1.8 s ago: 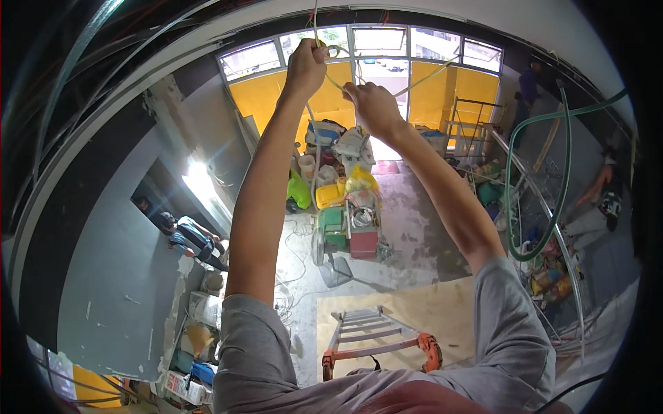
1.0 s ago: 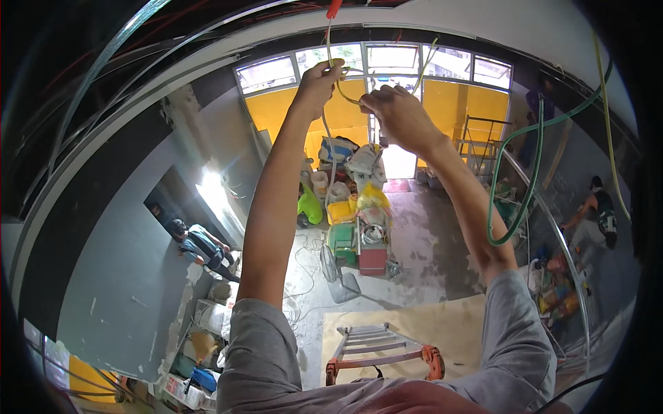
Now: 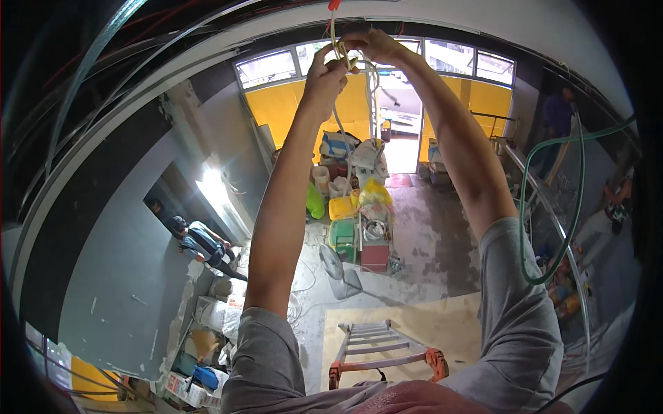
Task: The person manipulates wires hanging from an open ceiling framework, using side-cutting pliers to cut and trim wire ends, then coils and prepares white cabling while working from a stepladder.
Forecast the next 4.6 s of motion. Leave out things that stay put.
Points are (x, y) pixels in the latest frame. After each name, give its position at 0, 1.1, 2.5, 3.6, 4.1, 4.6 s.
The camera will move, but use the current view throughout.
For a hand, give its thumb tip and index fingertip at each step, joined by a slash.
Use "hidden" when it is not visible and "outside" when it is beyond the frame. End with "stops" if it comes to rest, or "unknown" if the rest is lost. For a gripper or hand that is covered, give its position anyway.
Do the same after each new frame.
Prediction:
white cable: (365, 64) (364, 64) (355, 119) (336, 182) (360, 276) (421, 271)
left hand: (346, 60)/(347, 50) (353, 54)/(339, 43) (348, 69)/(342, 69) (347, 153)/(351, 152) (362, 240)/(369, 235) (378, 238)/(367, 212)
right hand: (352, 46)/(338, 41) (342, 50)/(335, 49) (366, 141)/(362, 142) (402, 154)/(396, 136) (392, 295)/(390, 275) (437, 307)/(429, 303)

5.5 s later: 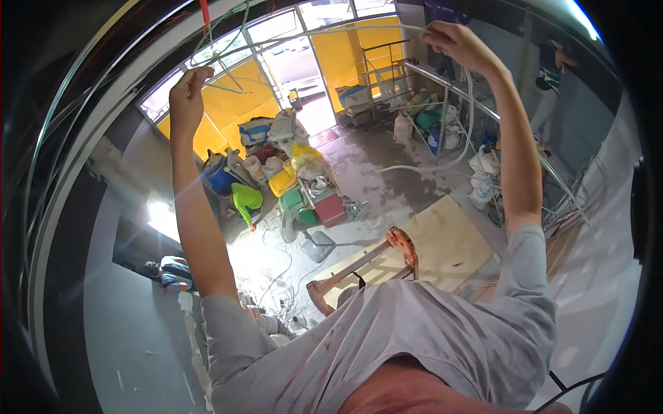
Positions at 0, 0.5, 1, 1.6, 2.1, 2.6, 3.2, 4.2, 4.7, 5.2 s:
white cable: (399, 28) (383, 28) (281, 70) (400, 61) (313, 120) (315, 110) (304, 109) (309, 64) (324, 59) (321, 46)
left hand: (204, 73)/(211, 73) (211, 121)/(212, 119) (211, 128)/(212, 124) (310, 92)/(315, 88) (307, 121)/(305, 121) (285, 102)/(286, 112) (269, 103)/(271, 107) (260, 59)/(264, 67) (281, 51)/(284, 62) (269, 51)/(274, 55)
right hand: (428, 37)/(426, 38) (463, 26)/(464, 21) (447, 23)/(447, 23) (352, 119)/(351, 119) (318, 136)/(315, 134) (345, 101)/(341, 97) (389, 123)/(384, 121) (464, 126)/(462, 126) (352, 75)/(343, 54) (339, 62)/(325, 63)

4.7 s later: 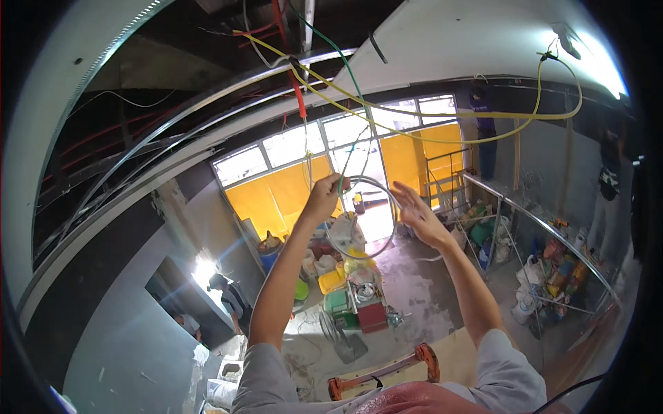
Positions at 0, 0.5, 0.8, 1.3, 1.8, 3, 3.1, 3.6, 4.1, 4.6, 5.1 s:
white cable: (383, 190) (381, 181) (380, 186) (383, 179) (376, 182) (362, 191) (359, 213) (361, 210) (359, 212) (369, 203) (372, 227)
green wire: (369, 129) (369, 129) (369, 129) (369, 129) (369, 129) (357, 206) (362, 203) (339, 196) (336, 175) (333, 181) (345, 188)
left hand: (349, 179)/(350, 188) (339, 177)/(343, 180) (336, 183)/(340, 181) (319, 167)/(331, 162) (353, 200)/(356, 187) (326, 233)/(339, 220) (347, 230)/(352, 217) (359, 202)/(317, 176) (349, 184)/(331, 174) (333, 189)/(329, 186) (343, 194)/(335, 192)
right hand: (403, 213)/(399, 187) (394, 200)/(383, 198) (392, 201)/(381, 199) (399, 198)/(387, 195) (389, 200)/(378, 197) (384, 211)/(374, 203) (373, 228)/(363, 218) (376, 225)/(366, 213) (378, 228)/(368, 216) (380, 221)/(369, 217) (357, 208)/(359, 199)

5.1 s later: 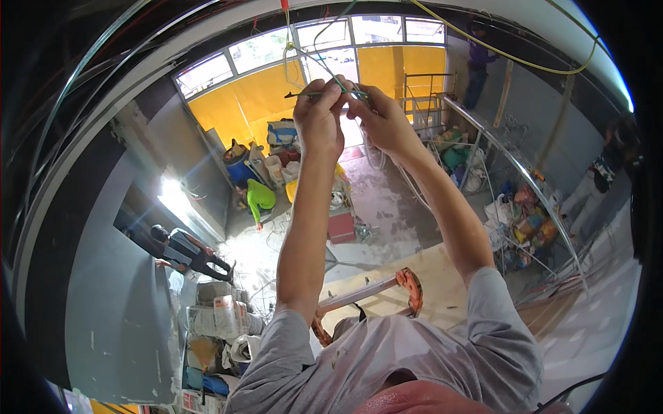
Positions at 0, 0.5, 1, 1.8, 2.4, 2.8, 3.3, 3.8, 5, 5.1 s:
white cable: (369, 129) (351, 85) (344, 89) (364, 165) (353, 174) (345, 177) (352, 171) (359, 169) (368, 170) (371, 167)
green wire: (334, 81) (335, 75) (331, 82) hidden hidden hidden hidden hidden (367, 97) (365, 100)
left hand: (334, 86)/(323, 83) (341, 87)/(303, 91) (362, 86)/(362, 105) (353, 90)/(353, 88) (352, 80)/(359, 93) (352, 78)/(362, 96) (347, 74)/(357, 89) (355, 77)/(361, 86) (350, 91)/(364, 94) (352, 94)/(366, 103)
right hand: (352, 104)/(352, 94) (363, 97)/(360, 88) (365, 111)/(359, 94) (359, 107)/(371, 96) (360, 101)/(365, 88) (359, 102)/(362, 91) (357, 100)/(365, 84) (369, 93)/(362, 93) (384, 100)/(375, 109) (384, 101)/(373, 108)

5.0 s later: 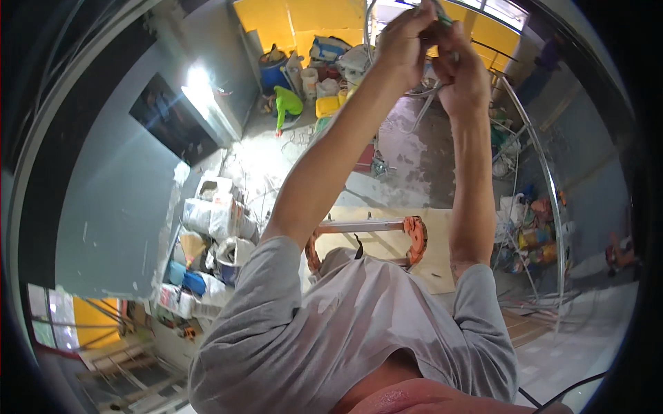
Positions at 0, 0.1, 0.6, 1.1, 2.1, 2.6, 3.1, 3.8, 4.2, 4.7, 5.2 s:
white cable: (420, 91) (424, 89) (427, 88) (456, 83) (478, 90) (445, 82) (439, 88) (438, 67) (459, 76) (474, 97) (470, 116)
green wire: (442, 17) (438, 18) (447, 16) (478, 16) (486, 20) (463, 33) (463, 33) hidden hidden hidden hidden
left hand: (424, 6)/(437, 15) (425, 9)/(438, 25) (444, 23)/(452, 37) (378, 130)/(383, 144) (349, 90)/(354, 81) (359, 100)/(363, 81) (359, 119)/(363, 100) (356, 137)/(357, 111) (371, 140)/(368, 118) (371, 120)/(380, 126) (388, 141)/(373, 137)
right hand: (460, 28)/(447, 33) (460, 28)/(444, 31) (468, 33)/(448, 31) (507, 34)/(475, 21) (505, 53)/(499, 37) (466, 94)/(463, 79) (419, 133)/(414, 114) (386, 136)/(381, 119) (391, 127)/(388, 118) (402, 134)/(402, 127) (405, 139)/(405, 148)

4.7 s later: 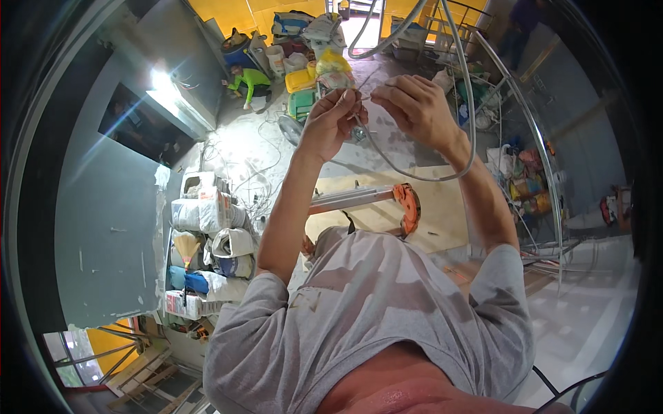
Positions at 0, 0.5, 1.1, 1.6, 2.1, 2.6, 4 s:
white cable: (461, 57) (457, 77) (456, 85) (460, 83) (457, 84) (467, 86) (463, 89)
left hand: (348, 92)/(358, 97) (368, 112)/(352, 109) (365, 106)/(348, 102) stops
right hand: (384, 103)/(383, 95) (388, 108)/(389, 117) (392, 119)/(393, 97) (392, 113)/(390, 102) (394, 115)/(393, 105) (393, 108)/(388, 97) (390, 105)/(388, 98)

